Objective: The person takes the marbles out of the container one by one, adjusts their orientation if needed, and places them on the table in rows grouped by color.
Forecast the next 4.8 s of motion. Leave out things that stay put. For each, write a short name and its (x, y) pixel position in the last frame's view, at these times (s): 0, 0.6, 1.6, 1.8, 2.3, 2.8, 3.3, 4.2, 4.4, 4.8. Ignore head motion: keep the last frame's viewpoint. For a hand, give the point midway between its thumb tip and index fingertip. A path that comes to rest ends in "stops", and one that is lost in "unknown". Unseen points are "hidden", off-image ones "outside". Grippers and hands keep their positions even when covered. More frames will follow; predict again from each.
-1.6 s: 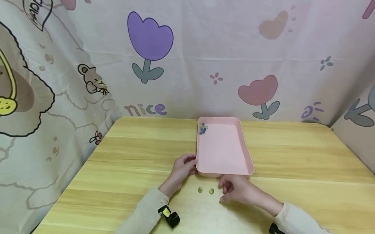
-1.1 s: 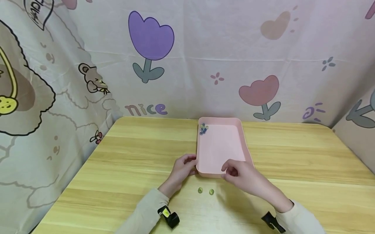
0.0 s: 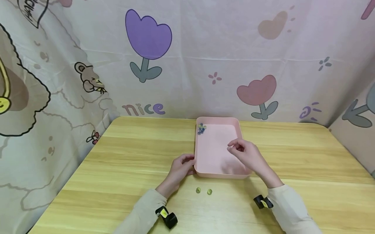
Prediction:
right hand: (226, 149) (226, 141) (220, 132) (220, 129) (214, 127) (212, 127) (204, 128) stops

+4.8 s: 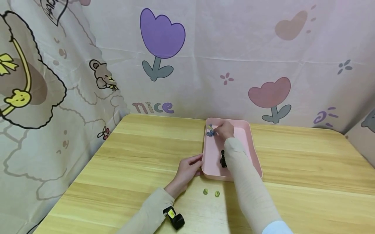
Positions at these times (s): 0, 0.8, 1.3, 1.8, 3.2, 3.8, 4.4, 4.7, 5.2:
yellow glass marble: (214, 129) (217, 127) (222, 124) (224, 118) (234, 127) (234, 133) (237, 144) (238, 151) (241, 159)
right hand: (213, 130) (215, 127) (219, 123) (221, 119) (230, 128) (230, 135) (232, 146) (233, 153) (235, 161)

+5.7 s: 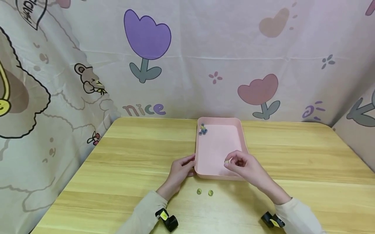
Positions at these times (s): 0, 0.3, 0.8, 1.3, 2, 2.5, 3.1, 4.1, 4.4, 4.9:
yellow glass marble: (227, 162) (224, 167) (224, 173) (222, 177) (222, 183) (224, 193) (222, 193) stops
right hand: (222, 166) (219, 170) (220, 175) (219, 179) (218, 186) (221, 200) stops

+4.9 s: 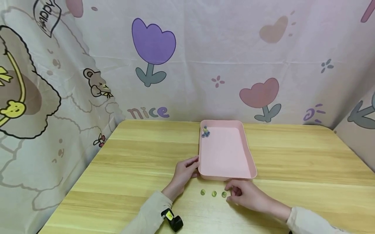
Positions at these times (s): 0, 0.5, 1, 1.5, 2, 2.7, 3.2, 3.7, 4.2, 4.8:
right hand: (222, 198) (229, 198) (236, 188) (233, 181) (237, 165) (232, 143) (229, 130) (220, 125) (211, 128) (205, 131)

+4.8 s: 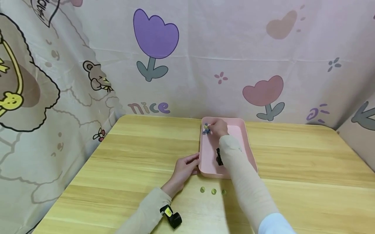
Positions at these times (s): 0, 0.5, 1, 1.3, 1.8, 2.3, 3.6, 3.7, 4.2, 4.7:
yellow glass marble: (207, 127) (207, 127) (206, 127) (206, 127) (208, 126) (208, 125) (209, 127) (209, 128) (217, 130) (223, 130)
right hand: (206, 128) (204, 128) (204, 130) (204, 128) (205, 125) (206, 125) (205, 129) (205, 129) (214, 132) (219, 132)

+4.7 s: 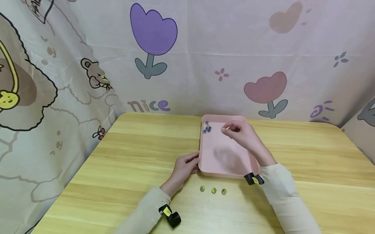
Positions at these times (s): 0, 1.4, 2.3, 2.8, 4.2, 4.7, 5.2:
yellow glass marble: (223, 129) (231, 151) (235, 168) (235, 177) (238, 191) stops
right hand: (220, 130) (226, 153) (231, 172) (231, 180) (236, 197) (234, 198) (233, 197)

